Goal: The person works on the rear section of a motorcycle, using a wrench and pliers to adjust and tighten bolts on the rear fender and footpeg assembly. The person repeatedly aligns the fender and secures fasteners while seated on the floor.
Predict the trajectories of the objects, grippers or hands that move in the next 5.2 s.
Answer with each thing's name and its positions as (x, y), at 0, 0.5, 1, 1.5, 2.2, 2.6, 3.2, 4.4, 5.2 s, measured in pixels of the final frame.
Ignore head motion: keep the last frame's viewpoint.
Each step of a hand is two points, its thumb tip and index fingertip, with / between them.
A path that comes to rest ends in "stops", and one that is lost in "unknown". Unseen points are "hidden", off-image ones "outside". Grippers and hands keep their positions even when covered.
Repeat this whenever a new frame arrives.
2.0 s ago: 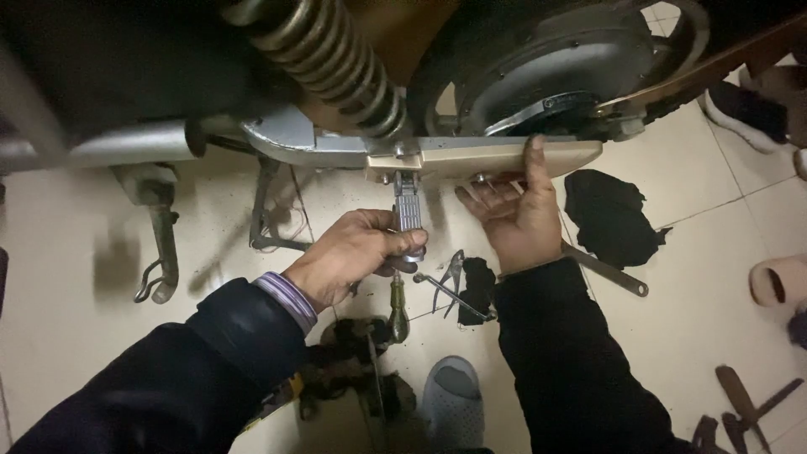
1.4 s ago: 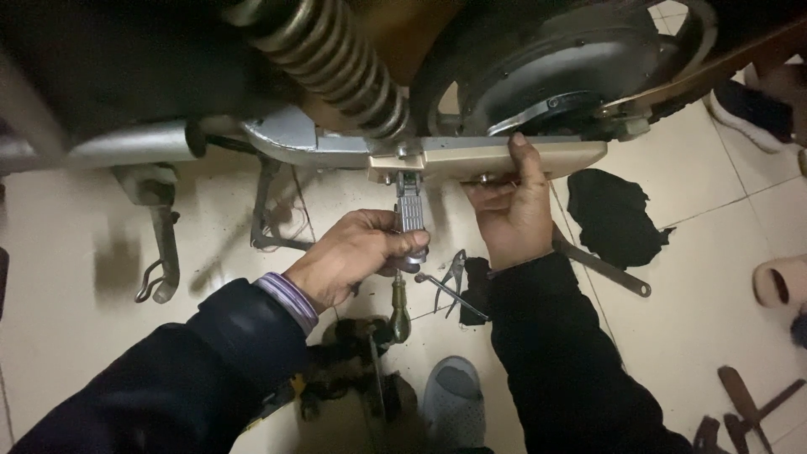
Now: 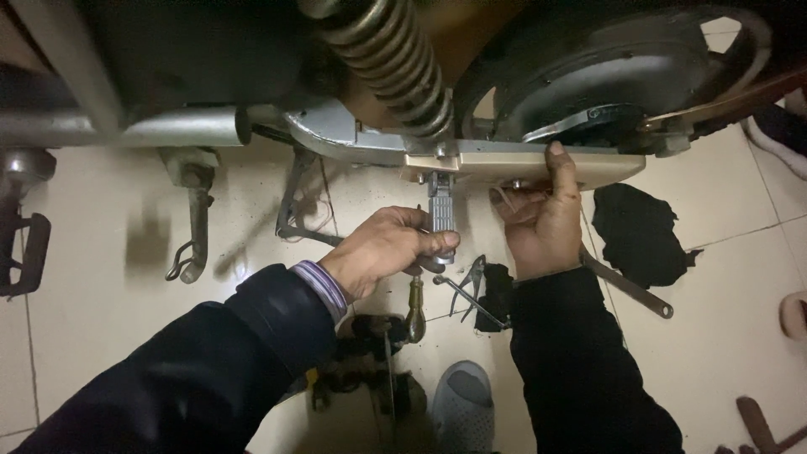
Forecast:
grey folding footpeg: (443, 219) (441, 219) (445, 214) (456, 169) stops
left hand: (462, 236)/(444, 236) (465, 238)/(445, 237) (463, 234)/(445, 232) (465, 169)/(473, 198) (369, 201)/(352, 207) (381, 151)/(359, 176) (380, 136)/(380, 160) (372, 140)/(374, 158) (387, 132)/(373, 165)
right hand: (552, 131)/(542, 146) (552, 139)/(539, 153) (544, 139)/(541, 153) (546, 149)/(527, 138) (556, 152)/(536, 170) (598, 202)/(653, 187) (694, 150)/(725, 110) (627, 202)/(649, 187) (506, 302)/(500, 291)

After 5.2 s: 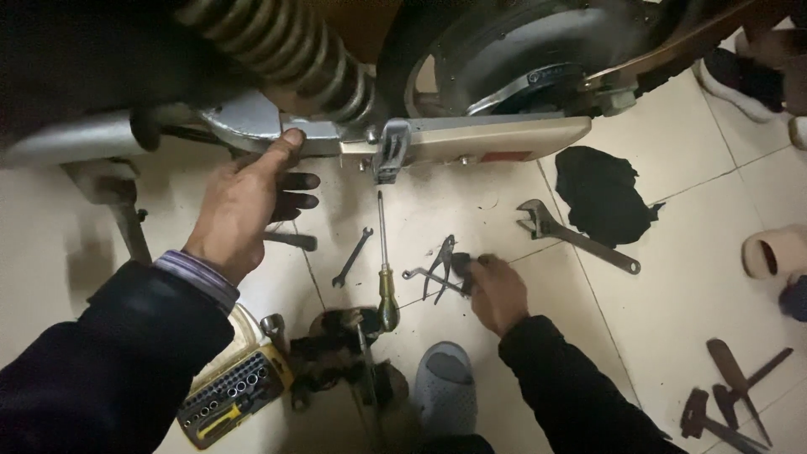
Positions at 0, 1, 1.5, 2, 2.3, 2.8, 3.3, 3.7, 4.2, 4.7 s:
small black rag: (463, 267) (453, 174) (451, 175) (450, 176) (449, 177) (444, 179) (444, 182) (484, 174) (393, 226) (393, 226)
left hand: (308, 125)/(307, 161) (312, 131)/(308, 164) (311, 134)/(309, 163) (314, 129)/(316, 159) (319, 127)/(320, 160) (319, 128)/(318, 161) (316, 129)/(317, 157) (291, 136)/(293, 165) (299, 236)/(279, 225) (143, 293)/(126, 286)
right hand: (477, 283)/(471, 273) (461, 174)/(466, 164) (426, 192)/(433, 204) (439, 180)/(447, 197) (461, 184)/(466, 199) (457, 184)/(460, 202) (454, 183)/(459, 194) (480, 186)/(486, 186) (373, 295)/(384, 260) (370, 314)/(381, 279)

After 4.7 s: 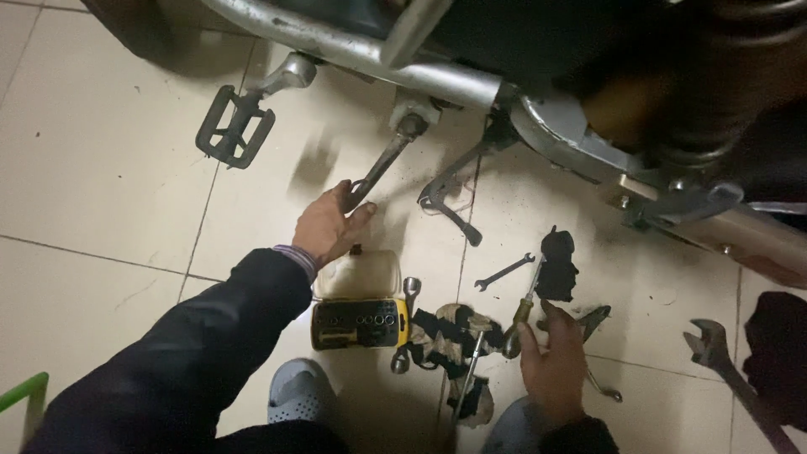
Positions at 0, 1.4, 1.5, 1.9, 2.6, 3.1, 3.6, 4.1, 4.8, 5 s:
yellow socket set case: (359, 306) (308, 282) (311, 278) (342, 279) stops
offset ring wrench: (593, 378) (593, 378) (593, 378) (593, 378) (588, 355) (633, 339) (733, 309) (724, 295) (779, 296) outside
silver hex bolt: (728, 250) (728, 250) (728, 250) (728, 250) (728, 250) (728, 250) (728, 250) (712, 249) (707, 251) (735, 254)
left hand: (375, 205)/(355, 193) (268, 255)/(265, 252) (288, 246)/(284, 227) (367, 220)/(332, 189) (457, 269)/(444, 238) (614, 312)/(583, 301) (760, 281)/(731, 281) (745, 276)/(729, 283) (747, 271)/(729, 289) (764, 267)/(770, 279)
right hand: (520, 327)/(544, 302) (495, 352)/(509, 338) (497, 349)/(517, 331) (625, 329)/(637, 319) (580, 363)/(599, 347) (633, 352)/(623, 342) (718, 319)/(705, 317) (700, 297)/(678, 302) (778, 307)/(790, 319) outside

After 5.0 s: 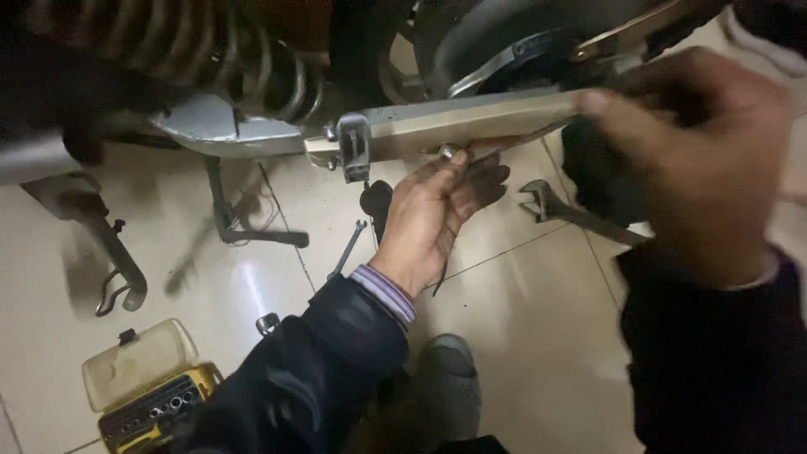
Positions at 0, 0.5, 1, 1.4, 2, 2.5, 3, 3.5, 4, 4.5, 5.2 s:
offset ring wrench: (536, 134) (461, 216) (366, 227) (336, 215) (347, 199) (334, 198) (332, 169) (332, 184) (332, 205) (277, 220) (337, 214)
left hand: (462, 155)/(477, 160) (419, 206)/(434, 183) (327, 193)/(324, 185) (330, 191)/(315, 182) (323, 174)/(317, 173) (324, 170)/(315, 168) (322, 165)/(314, 170) (316, 162)/(303, 163) (319, 174)/(316, 176) (318, 164)/(310, 170) (325, 178)/(323, 178)
right hand: (581, 95)/(614, 104) (488, 213)/(512, 216) (398, 243)/(392, 235) (342, 241)/(331, 233) (348, 197)/(339, 195) (334, 212)/(321, 207) (323, 217)/(320, 214) (360, 213)/(369, 210) (353, 225)/(336, 214) (354, 199)/(357, 190) (356, 231)/(347, 221)

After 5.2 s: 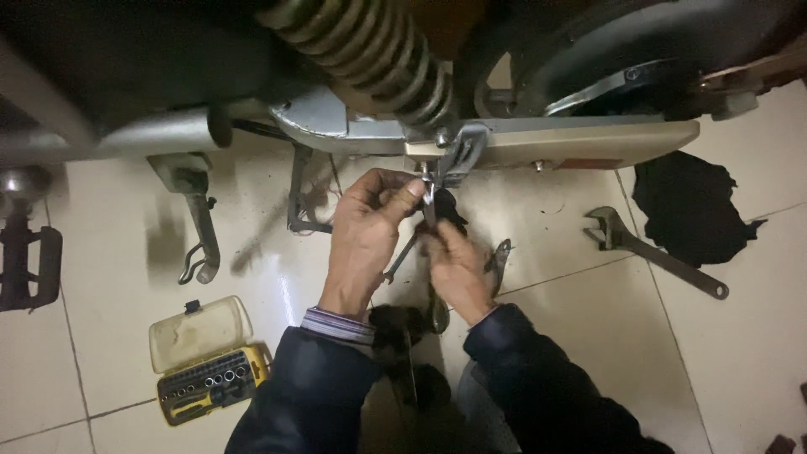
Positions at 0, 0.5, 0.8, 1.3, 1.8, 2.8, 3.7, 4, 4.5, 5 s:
offset ring wrench: (430, 217) (429, 180) (458, 207) (458, 266) (464, 289) (464, 289) (453, 273) (462, 260) (538, 248) (508, 224)
left hand: (425, 181)/(418, 181) (425, 175)/(416, 179) (427, 182)/(421, 179) (437, 164)/(429, 172) (417, 166)/(421, 185) (417, 168)/(423, 180) (428, 167)/(427, 175) stops
right hand: (429, 235)/(420, 225) (409, 203)/(436, 200) (473, 213)/(470, 206) (488, 272)/(485, 267) (547, 189)/(512, 182) (542, 167)/(539, 176) (456, 294)/(455, 270) (449, 277)/(452, 267) (542, 217)/(535, 209) (555, 203)/(537, 187)

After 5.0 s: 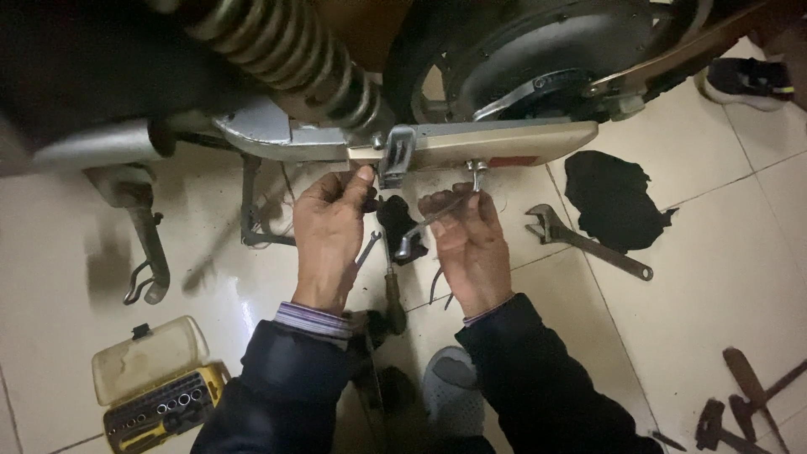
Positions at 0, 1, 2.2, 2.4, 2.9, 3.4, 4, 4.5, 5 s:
offset ring wrench: (439, 214) (531, 188) (493, 220) (502, 270) (471, 281) (471, 281) hidden hidden hidden
right hand: (483, 196)/(466, 183) (486, 188)/(487, 184) (479, 227)/(478, 225) (480, 271)/(477, 266) (484, 166)/(455, 178) (474, 161)/(456, 174) (472, 163)/(459, 177) (474, 167)/(462, 178) (480, 166)/(461, 176)

